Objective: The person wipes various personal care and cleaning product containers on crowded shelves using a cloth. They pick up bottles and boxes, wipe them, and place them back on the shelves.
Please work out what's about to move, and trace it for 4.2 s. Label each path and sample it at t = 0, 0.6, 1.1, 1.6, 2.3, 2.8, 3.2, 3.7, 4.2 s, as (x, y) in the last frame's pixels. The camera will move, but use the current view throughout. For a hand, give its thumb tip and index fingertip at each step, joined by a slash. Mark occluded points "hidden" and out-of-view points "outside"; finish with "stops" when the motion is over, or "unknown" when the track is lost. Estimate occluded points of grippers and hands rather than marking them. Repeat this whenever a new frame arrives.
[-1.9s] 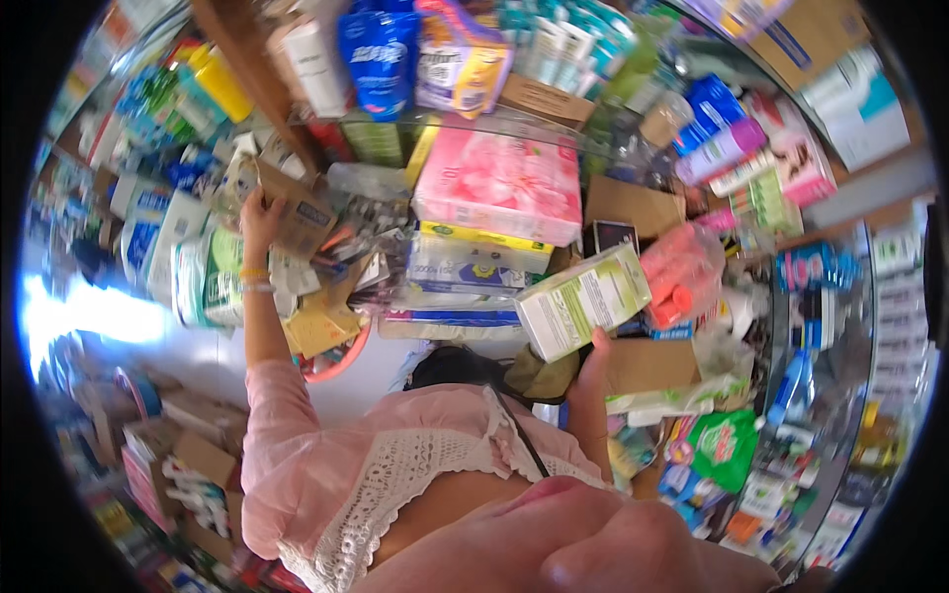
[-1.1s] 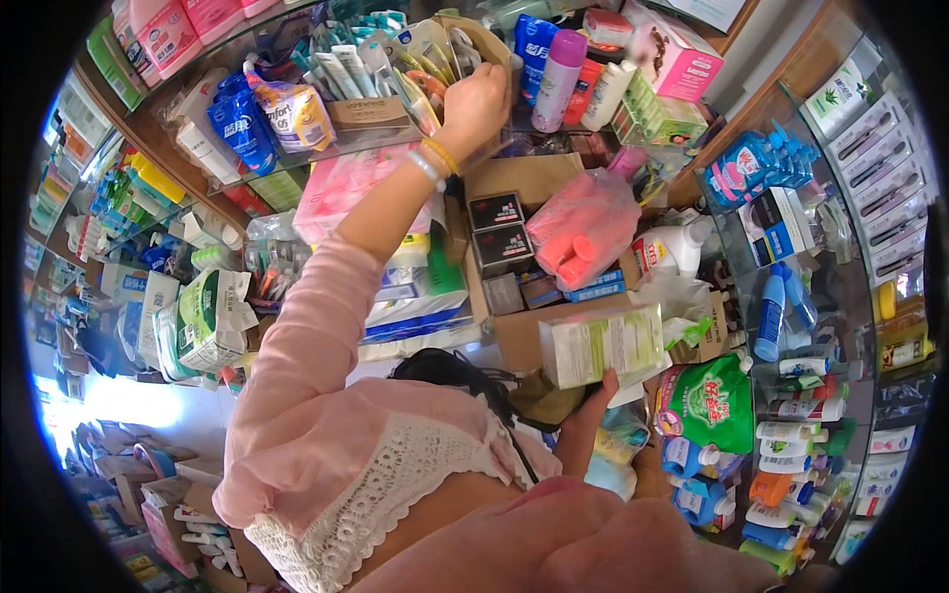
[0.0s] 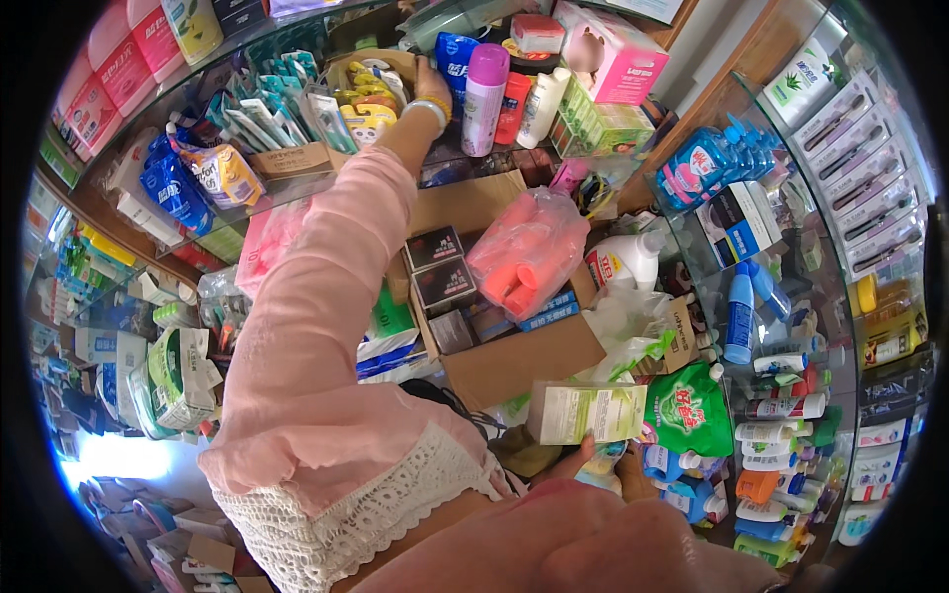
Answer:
green and white product carton: (587, 414) (580, 409) (579, 416) (566, 408) (564, 399) (564, 402) (565, 407) (568, 415) (575, 412)
tan item in clear plastic wrap: hidden hidden hidden (411, 24) (407, 295) (413, 200) (415, 155) (579, 69) (512, 10)
left hand: (442, 89)/(434, 87) (437, 86)/(433, 82) (445, 71)/(444, 59) (470, 23)/(467, 18) (398, 251)/(408, 243) (420, 162)/(425, 155) (385, 131)/(405, 103) (546, 52)/(551, 40) (541, 21)/(539, 18)
right hand: (597, 436)/(582, 409) (593, 432)/(569, 408) (585, 442)/(563, 418) (573, 435)/(550, 410) (572, 422)/(552, 399) (569, 428)/(556, 404) (568, 433)/(554, 406) (568, 440)/(556, 413) (575, 438)/(563, 412)

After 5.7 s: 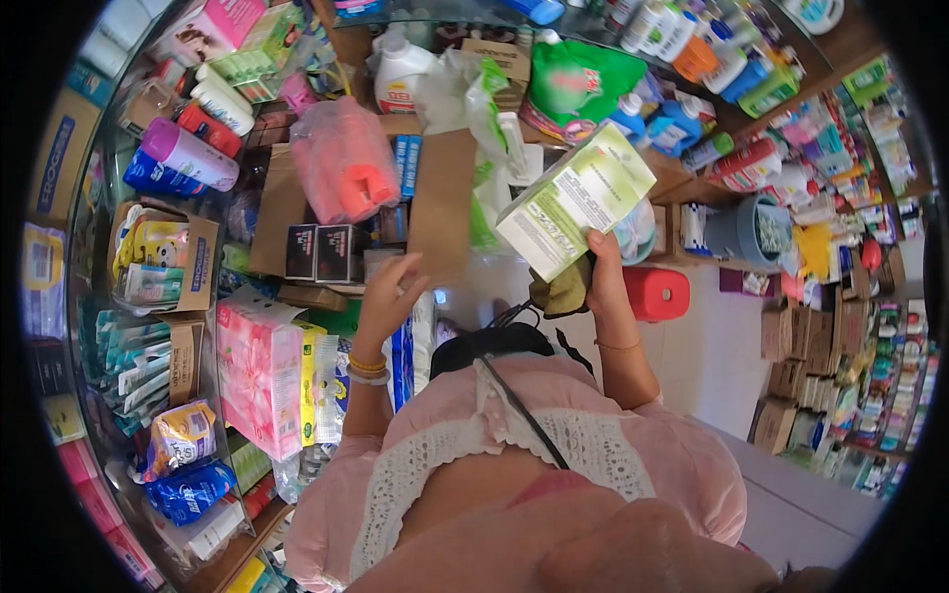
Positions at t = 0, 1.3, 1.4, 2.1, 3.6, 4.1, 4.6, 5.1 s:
green and white product carton: (577, 200) (761, 369) (761, 373) (795, 391) (860, 273) (864, 261) (868, 259) (865, 237)
olive green cloth: (560, 289) (725, 409) (725, 412) (800, 400) (848, 305) (853, 289) stops
left hand: (425, 283)/(418, 259) (738, 387)/(764, 341) (740, 389)/(765, 345) (786, 390)/(799, 376) (858, 282)/(856, 264) (868, 280)/(865, 251) (868, 274)/(864, 249) (864, 238)/(866, 242)
right hand: (590, 230)/(577, 206) (746, 396)/(749, 390) (749, 400)/(750, 396) (810, 392)/(809, 392) (860, 276)/(849, 268) (863, 274)/(853, 260) (875, 282)/(865, 268) (865, 289)/(860, 281)

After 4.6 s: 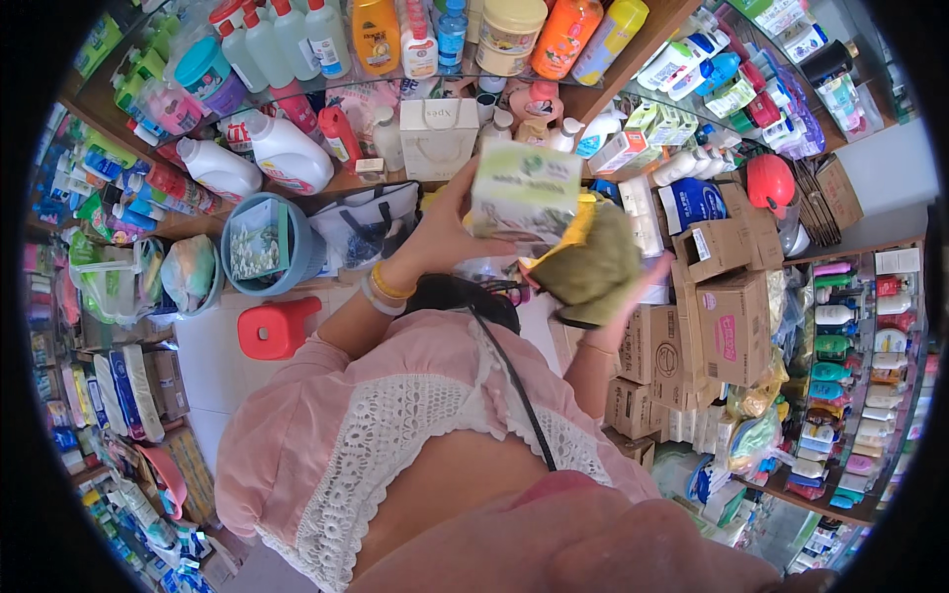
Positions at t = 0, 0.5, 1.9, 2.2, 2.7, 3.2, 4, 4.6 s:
green and white product carton: (525, 193) (467, 132) (476, 116) (541, 137) (623, 181) (660, 226) (654, 219) (724, 155)
olive green cloth: (590, 267) (618, 278) (593, 272) (603, 275) (668, 260) (689, 272) (672, 257) (702, 157)
left hand: (512, 249)/(500, 166) (445, 136)/(504, 140) (428, 114)/(488, 109) (525, 180)/(501, 112) (613, 214)/(599, 145) (663, 254)/(654, 195) (593, 218)/(587, 200) (577, 233)/(569, 221)
right hand: (669, 254)/(625, 217) (641, 278)/(635, 255) (622, 273)/(616, 250) (635, 273)/(625, 247) (695, 260)/(681, 236) (683, 257)/(684, 209) (667, 233)/(675, 217) (731, 148)/(726, 157)

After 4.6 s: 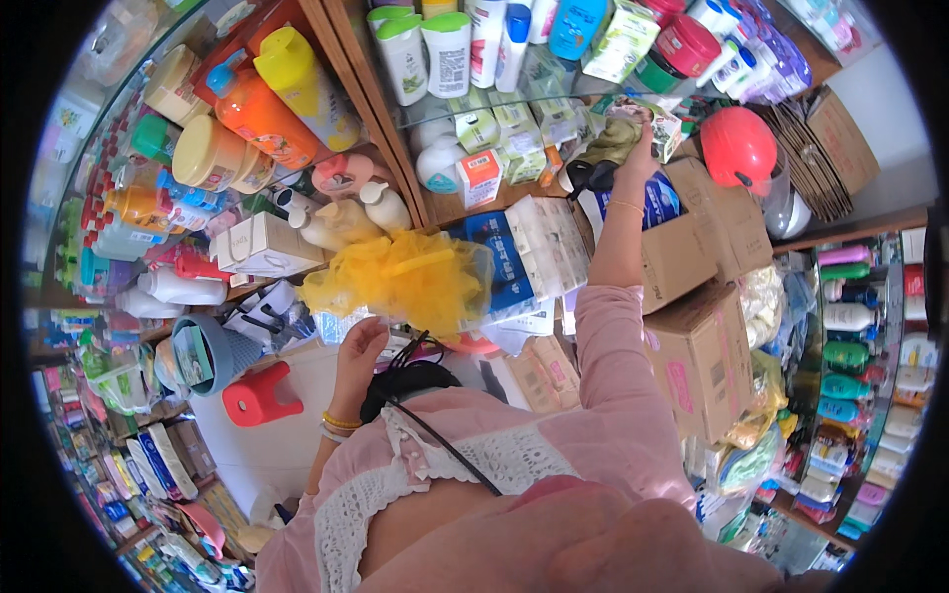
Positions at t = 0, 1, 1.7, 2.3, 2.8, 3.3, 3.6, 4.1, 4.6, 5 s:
olive green cloth: (608, 145) (578, 162) (400, 304) (284, 451) (255, 517) (249, 504) (236, 483) (165, 427) (156, 457) (164, 486)
cream and purple soap box: (241, 279) (241, 279) (241, 279) (241, 279) (241, 279) (263, 265) (241, 304) (139, 373) (139, 438) (144, 468)
left hand: (383, 336)/(379, 319) (380, 342)/(375, 326) (363, 366)/(351, 346) (269, 460)/(267, 444) (243, 531)/(237, 515) (239, 521)/(233, 505) (226, 502)/(225, 485) (160, 439)/(159, 427) (150, 452)/(151, 455) (157, 476)/(156, 478)
right hand: (647, 121)/(651, 132) (607, 126)/(592, 135) (406, 277)/(389, 274) (273, 428)/(267, 413) (239, 444)/(236, 430) (265, 273)/(263, 247) (253, 304)/(250, 290) (154, 367)/(140, 371) (150, 431)/(141, 443) (150, 458)/(144, 472)

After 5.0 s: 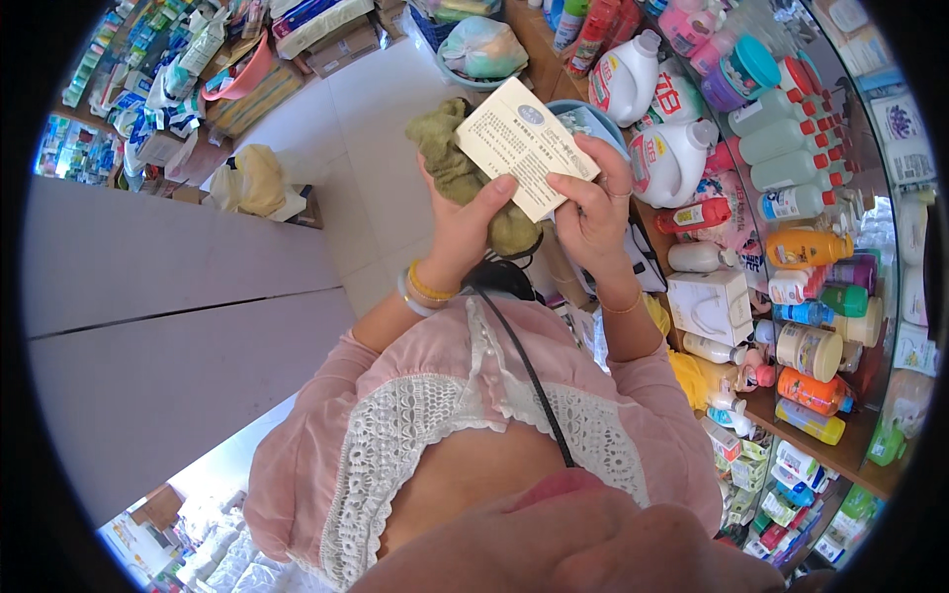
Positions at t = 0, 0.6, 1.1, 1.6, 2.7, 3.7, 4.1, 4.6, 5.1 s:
olive green cloth: (463, 170) (346, 173) (287, 135) (259, 32) (195, 40) (122, 137) (102, 194) (101, 256) (81, 259)
cream and purple soap box: (526, 148) (378, 128) (345, 76) outside (194, 27) (130, 112) (112, 146) (84, 203) (81, 202)
left hand: (507, 181)/(459, 132) (339, 174)/(319, 148) (254, 113)/(282, 100) (240, 29)/(248, 26) (203, 34)/(191, 44) (114, 148)/(118, 140) (94, 209)/(97, 204) (95, 273)/(97, 271) (77, 270)/(79, 265)
right hand: (561, 185)/(548, 178) (383, 179)/(414, 97) (396, 79)/(326, 88) outside/(290, 14) (199, 7)/(207, 13) (129, 110)/(132, 106) (115, 136)/(112, 148) (87, 194)/(87, 200) (82, 197)/(82, 200)

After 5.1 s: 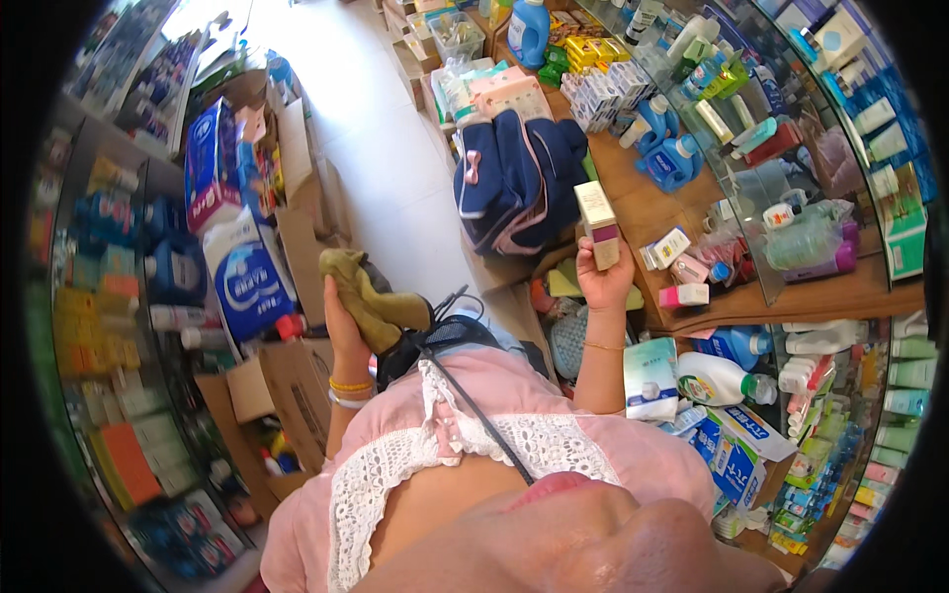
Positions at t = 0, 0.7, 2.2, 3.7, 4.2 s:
olive green cloth: (371, 301) (319, 99) (379, 49) (370, 55) (380, 52)
cream and purple soap box: (598, 224) (536, 78) (614, 56) (611, 55) (593, 43)
left hand: (325, 275)/(349, 258) (302, 75)/(319, 78) (372, 28)/(381, 38) (369, 32)/(374, 44) (382, 29)/(390, 41)
right hand: (615, 234)/(606, 212) (556, 88)/(538, 79) (605, 59)/(629, 56) (597, 45)/(621, 59) (589, 48)/(606, 55)

